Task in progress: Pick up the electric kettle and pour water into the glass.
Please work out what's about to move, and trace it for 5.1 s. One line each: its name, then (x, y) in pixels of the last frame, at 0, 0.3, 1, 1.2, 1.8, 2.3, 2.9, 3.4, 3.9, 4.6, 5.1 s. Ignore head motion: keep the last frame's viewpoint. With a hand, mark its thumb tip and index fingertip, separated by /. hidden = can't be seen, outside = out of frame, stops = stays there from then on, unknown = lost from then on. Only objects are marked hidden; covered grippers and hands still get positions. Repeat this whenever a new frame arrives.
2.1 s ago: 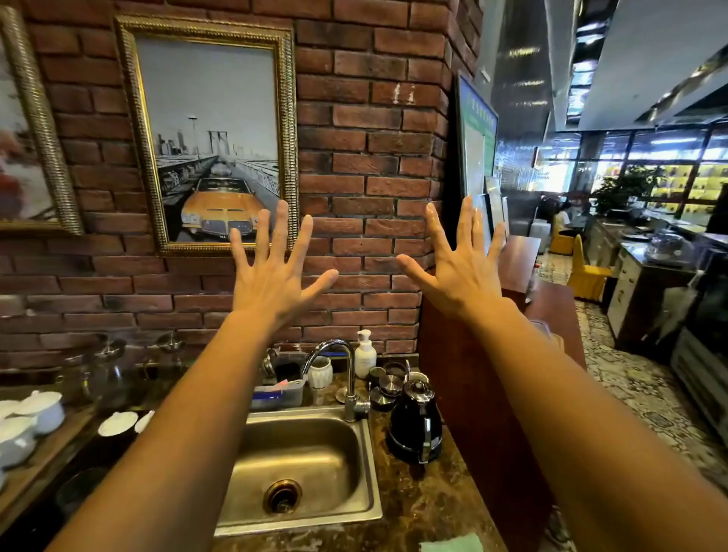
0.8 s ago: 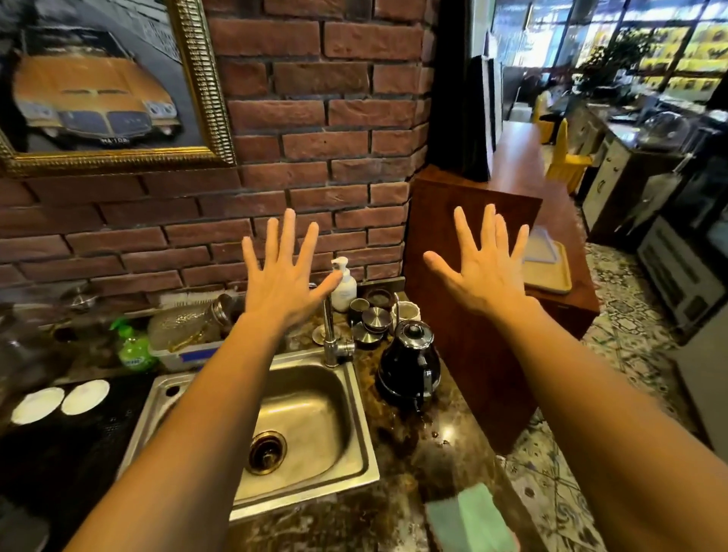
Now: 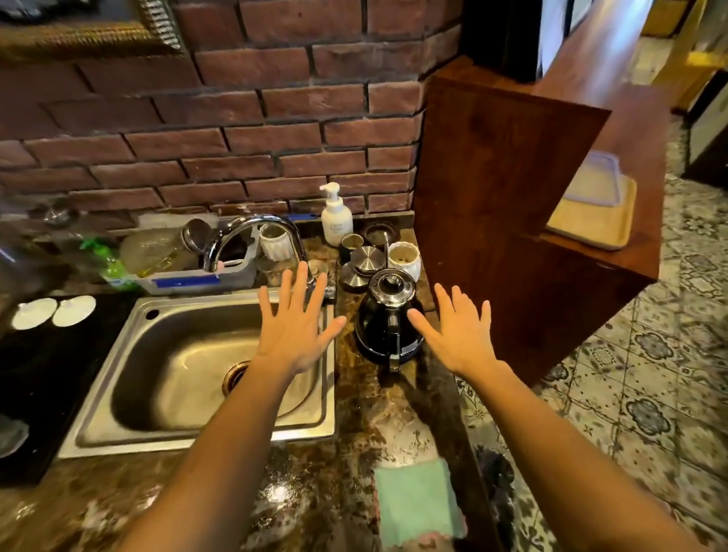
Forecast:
black gooseneck electric kettle: (390, 315) (390, 315) (392, 311) (392, 311) (392, 316) (386, 319) (358, 338) (284, 394) (114, 529) outside outside
left hand: (342, 314)/(320, 272) (354, 330)/(339, 295) (361, 321)/(356, 322) (360, 320)/(366, 325) (359, 315)/(371, 325) (353, 314)/(369, 326) (312, 334)/(333, 340) (229, 405)/(256, 409) outside outside outside
right hand: (414, 311)/(440, 285) (397, 318)/(402, 347) (392, 305)/(386, 346) (390, 305)/(387, 347) (398, 308)/(407, 344) (400, 305)/(417, 343) (383, 322)/(405, 359) (302, 374)/(314, 408) outside outside outside

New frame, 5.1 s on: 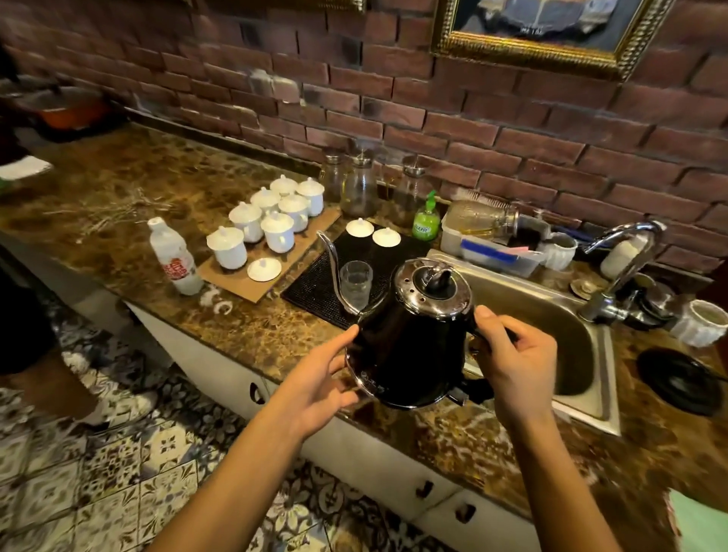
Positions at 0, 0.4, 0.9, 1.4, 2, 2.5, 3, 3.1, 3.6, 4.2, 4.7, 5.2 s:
black gooseneck electric kettle: (414, 335) (399, 283) (375, 243) (334, 230) (344, 285) (344, 315) (354, 326) (356, 326) (362, 321) (377, 303) (373, 277) (374, 271)
left hand: (365, 334)/(370, 335) (356, 283)/(365, 289) (337, 241)/(348, 252) (313, 222)/(314, 236) (336, 273)/(337, 288) (343, 298)/(347, 323) (352, 313)/(357, 344) (355, 314)/(360, 344) (357, 314)/(366, 342) (362, 303)/(381, 332) (368, 282)/(393, 309) (369, 278)/(394, 307)
right hand: (482, 307)/(475, 349) (450, 265)/(451, 305) (420, 225)/(418, 266) (365, 222)/(348, 251) (358, 266)/(353, 305) (362, 299)/(349, 333) (368, 297)/(364, 336) (372, 297)/(370, 337) (378, 285)/(378, 320) (381, 247)/(391, 276) (368, 222)/(381, 229) (367, 214)/(378, 218)

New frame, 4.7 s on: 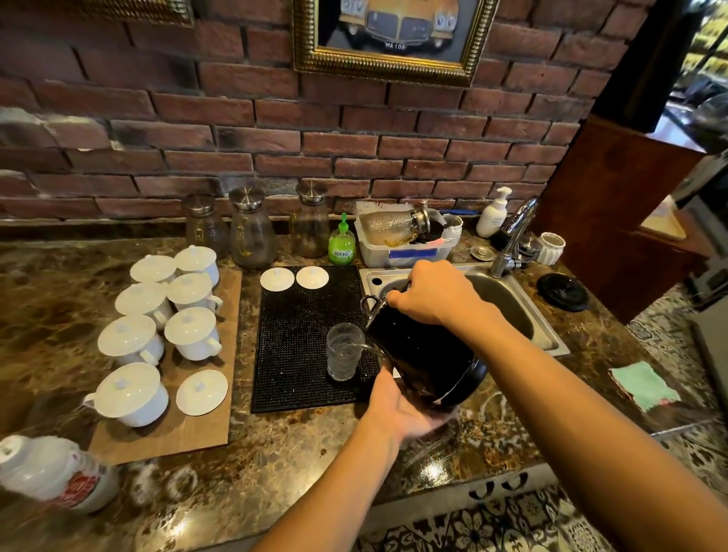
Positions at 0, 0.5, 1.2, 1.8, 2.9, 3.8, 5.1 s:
black gooseneck electric kettle: (422, 347) (422, 342) (425, 340) (428, 337) (440, 335) (444, 336) (434, 332)
left hand: (402, 351)/(451, 367) (403, 347)/(447, 364) (406, 343)/(452, 355) (411, 339)/(453, 349) (423, 336)/(464, 346) (424, 340)/(468, 348) (417, 334)/(462, 348)
right hand: (388, 292)/(419, 297) (387, 285)/(416, 288) (389, 282)/(418, 287) (389, 278)/(423, 282) (403, 275)/(436, 280) (404, 277)/(440, 278) (389, 273)/(422, 271)

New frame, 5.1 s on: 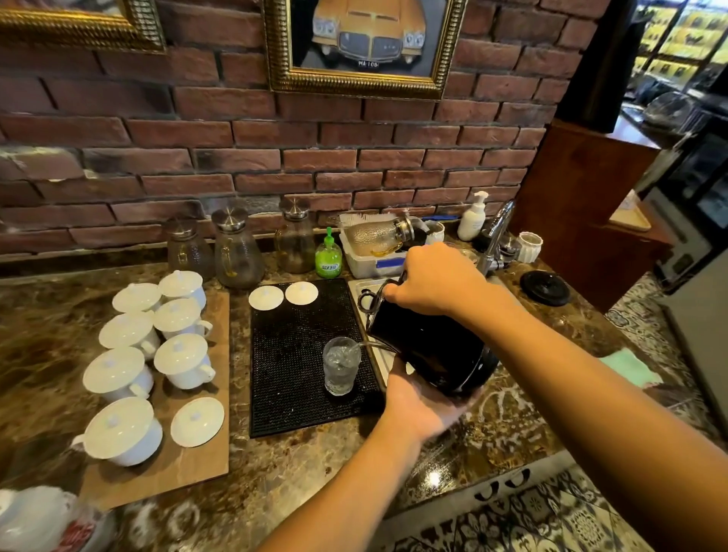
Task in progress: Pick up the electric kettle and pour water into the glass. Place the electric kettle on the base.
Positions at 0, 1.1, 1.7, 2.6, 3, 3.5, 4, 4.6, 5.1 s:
black gooseneck electric kettle: (431, 339) (421, 396) (565, 354) outside outside outside outside outside outside
left hand: (414, 343)/(459, 352) (386, 378)/(408, 385) (492, 330)/(493, 322) (727, 355)/(724, 358) outside outside outside outside outside
right hand: (383, 285)/(416, 281) (454, 385)/(453, 418) (646, 350)/(637, 402) outside outside outside outside outside outside

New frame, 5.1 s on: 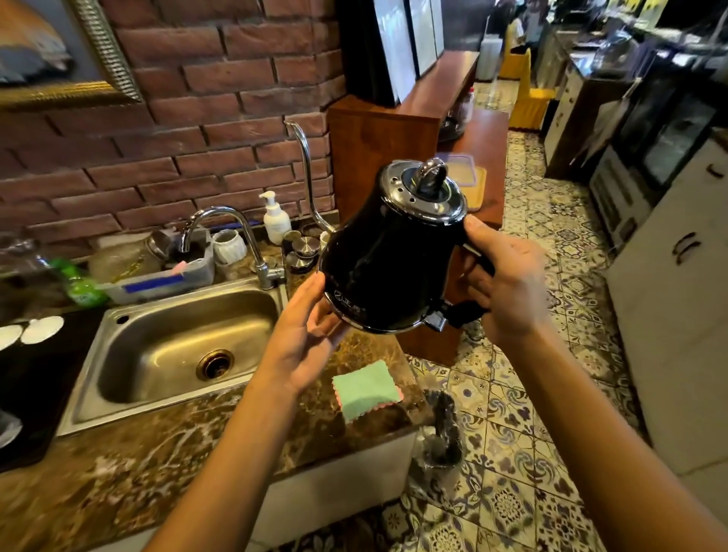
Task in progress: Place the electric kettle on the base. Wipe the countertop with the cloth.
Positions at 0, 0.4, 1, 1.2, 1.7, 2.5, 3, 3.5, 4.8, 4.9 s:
black gooseneck electric kettle: (394, 248) (360, 203) (357, 198) (358, 205) (349, 234) (340, 262) (333, 268) (330, 270) stops
light green cleaning cloth: (366, 389) (366, 389) (366, 389) (366, 389) (366, 389) (366, 389) (366, 389) (366, 389) (357, 366) (356, 363)
left hand: (328, 283)/(337, 274) (304, 232)/(316, 231) (309, 214)/(319, 218) (317, 219)/(327, 224) (320, 242)/(329, 248) (319, 272)/(321, 273) (310, 278)/(313, 278) (308, 282)/(307, 287) (339, 367)/(339, 363) (337, 360)/(337, 356)
right hand: (466, 219)/(460, 267) (409, 165)/(408, 196) (382, 167)/(383, 194) (379, 172)/(388, 197) (366, 213)/(369, 234) (345, 254)/(348, 272) (336, 259)/(337, 277) (329, 261)/(326, 282) (376, 357)/(375, 357) (375, 352)/(373, 352)

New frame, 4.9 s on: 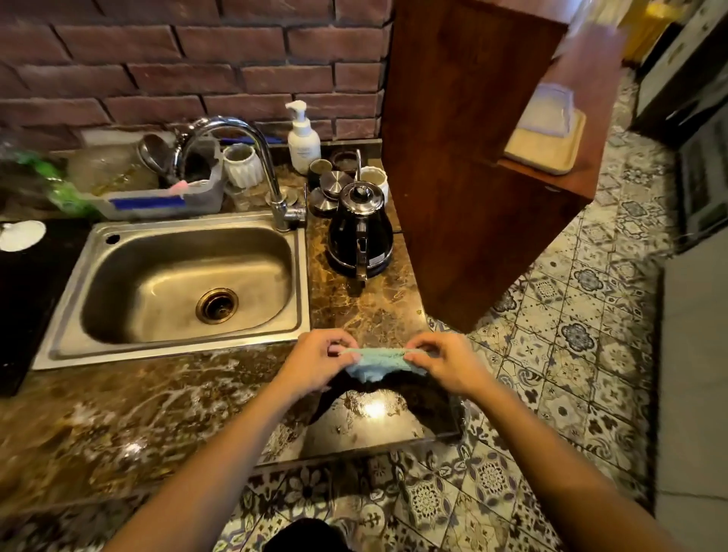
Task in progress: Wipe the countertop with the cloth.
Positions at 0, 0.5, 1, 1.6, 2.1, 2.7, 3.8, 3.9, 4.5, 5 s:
light green cleaning cloth: (380, 363) (407, 401) (406, 440) (338, 351) (353, 338) (312, 362) (326, 356) (320, 364) (225, 354) (172, 390)
left hand: (358, 357)/(358, 352) (364, 377)/(378, 364) (366, 396)/(379, 381) (155, 372)/(167, 393) (29, 435)/(26, 412) (45, 451)/(32, 416) (48, 451)/(36, 411) stops
right hand: (407, 356)/(403, 352) (441, 379)/(413, 380) (433, 446)/(395, 412) (347, 338)/(331, 335) (330, 358)/(340, 349) (291, 383)/(303, 363) (327, 352)/(316, 349) (315, 359)/(314, 355) (209, 372)/(214, 352) (171, 375)/(165, 378)

